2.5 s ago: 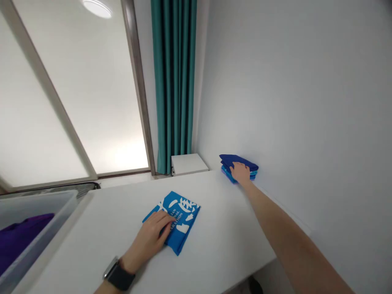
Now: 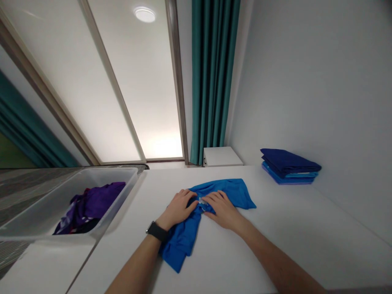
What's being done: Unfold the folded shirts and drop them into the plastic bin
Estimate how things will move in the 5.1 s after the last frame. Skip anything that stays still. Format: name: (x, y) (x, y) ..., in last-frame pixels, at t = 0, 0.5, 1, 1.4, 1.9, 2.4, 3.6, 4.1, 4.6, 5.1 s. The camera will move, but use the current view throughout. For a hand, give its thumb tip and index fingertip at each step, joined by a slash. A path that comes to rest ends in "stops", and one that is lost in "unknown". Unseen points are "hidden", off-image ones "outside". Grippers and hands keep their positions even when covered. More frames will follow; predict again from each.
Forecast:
blue T-shirt with white print: (199, 207) (206, 210) (207, 214) (206, 213) (203, 200) (179, 157) (115, 173) (100, 197) (82, 203) (96, 196)
left hand: (197, 201)/(199, 198) (198, 195)/(196, 200) (200, 195)/(199, 192) (204, 206)/(198, 204) (182, 166)/(178, 171) (92, 85)/(99, 89) (84, 158)/(80, 157) (90, 199)/(85, 190) (125, 186)/(129, 188) (199, 203)/(200, 206)
right hand: (207, 208)/(202, 200) (223, 189)/(222, 193) (213, 198)/(205, 187) (210, 203)/(206, 203) (212, 203)/(205, 195) (240, 121)/(232, 120) (196, 201)/(192, 196) (195, 210)/(189, 205) (194, 212)/(187, 210) (229, 179)/(224, 177)

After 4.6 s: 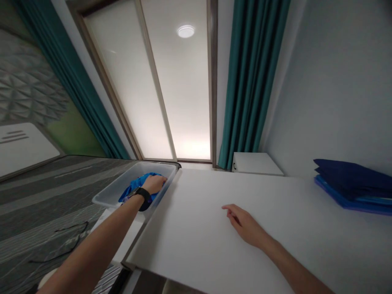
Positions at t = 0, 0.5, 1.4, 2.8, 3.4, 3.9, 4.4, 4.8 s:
blue T-shirt with white print: (140, 186) (147, 184) stops
navy folded garment: (355, 180) (355, 180) (352, 167) (248, 196) (249, 197) (219, 180) (214, 181) (214, 181)
turquoise shirt with white pattern: (374, 200) (374, 200) (374, 200) (367, 179) (362, 182) (343, 208) (262, 202) (255, 203)
lavender folded shirt: (382, 210) (382, 210) hidden (335, 190) (335, 193) (312, 226) hidden hidden
left hand: (168, 179)/(170, 181) (234, 208)/(235, 211) (232, 211)/(236, 211) (235, 215)/(244, 211) (224, 206)/(233, 199) (201, 190)/(206, 184) (207, 193)/(211, 187) (227, 202)/(232, 200)
right hand: (229, 215)/(222, 211) (269, 189)/(263, 186) (372, 156)/(382, 152) (339, 197)/(356, 178) (344, 199)/(347, 180) (327, 229)/(316, 202) (250, 222)/(242, 203) (264, 226)/(250, 207)

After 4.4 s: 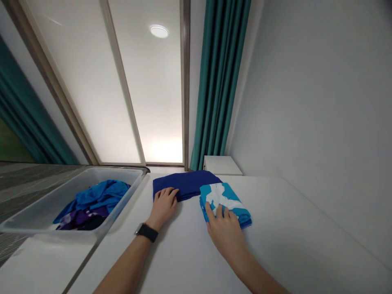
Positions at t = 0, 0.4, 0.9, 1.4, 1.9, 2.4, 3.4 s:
turquoise shirt with white pattern: (223, 200) (217, 202) (215, 203) (208, 200) (208, 214) (207, 209) (191, 150)
left hand: (175, 198)/(180, 191) (194, 205)/(199, 201) (193, 204)/(199, 202) (186, 197)/(189, 186) (197, 210)/(199, 212) (202, 210)/(201, 216) (136, 64)/(135, 83)
right hand: (214, 220)/(208, 203) (224, 222)/(214, 206) (222, 192)/(222, 197) unknown

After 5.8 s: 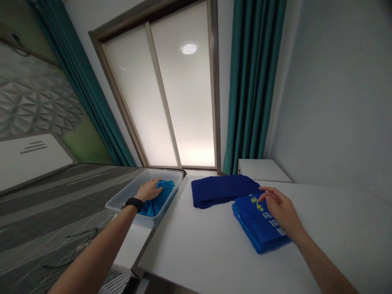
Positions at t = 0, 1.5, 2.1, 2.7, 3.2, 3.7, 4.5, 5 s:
royal blue Yantai Marathon shirt: (262, 219) (267, 226) (269, 230) (268, 228) (271, 231) (271, 229) (279, 201) (256, 207)
right hand: (264, 193)/(259, 189) (272, 196)/(268, 195) (265, 197)/(257, 194) (264, 198)/(258, 196) (265, 197)/(257, 196) (267, 196)/(257, 193) (278, 162)/(257, 156) (268, 166)/(274, 173)

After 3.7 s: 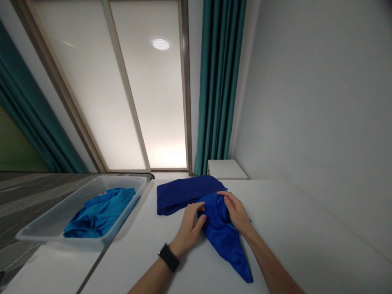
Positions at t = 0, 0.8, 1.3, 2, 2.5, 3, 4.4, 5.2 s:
royal blue Yantai Marathon shirt: (223, 229) (209, 204) (199, 209) (198, 188) (189, 180) (184, 224) (115, 204) (109, 207)
left hand: (204, 215)/(205, 205) (195, 167)/(198, 167) (186, 181)/(195, 182) (162, 147)/(167, 142) (156, 125)/(160, 109) (174, 186)/(168, 190) (115, 201)/(112, 197) (103, 210)/(101, 209)
right hand: (225, 196)/(217, 193) (228, 166)/(211, 161) (222, 169)/(227, 176) (244, 121)/(243, 131) (250, 102)/(245, 98) (223, 180)/(220, 188) (223, 199)/(219, 199) (222, 199)/(218, 199)

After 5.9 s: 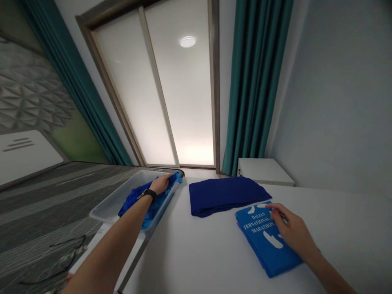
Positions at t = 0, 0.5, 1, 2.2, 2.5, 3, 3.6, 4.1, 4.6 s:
royal blue Yantai Marathon shirt: (144, 198) (142, 201) (142, 211) stops
blue Dalian Marathon T-shirt: (267, 238) (267, 238) (268, 231) (260, 228) (262, 240) (247, 248) (247, 235) (248, 186) (251, 181)
left hand: (168, 180)/(173, 174) (168, 182)/(171, 183) (265, 243)/(264, 237) (233, 205)/(234, 210) (227, 183)/(226, 193) (228, 213)/(229, 212) outside (210, 146)/(205, 153) (243, 136)/(236, 121)
right hand: (272, 209)/(264, 207) (271, 210)/(264, 209) (285, 208)/(277, 207) (281, 204)/(268, 196) (288, 173)/(276, 173) (256, 210)/(251, 206) outside (339, 140)/(337, 144) (304, 87)/(298, 88)

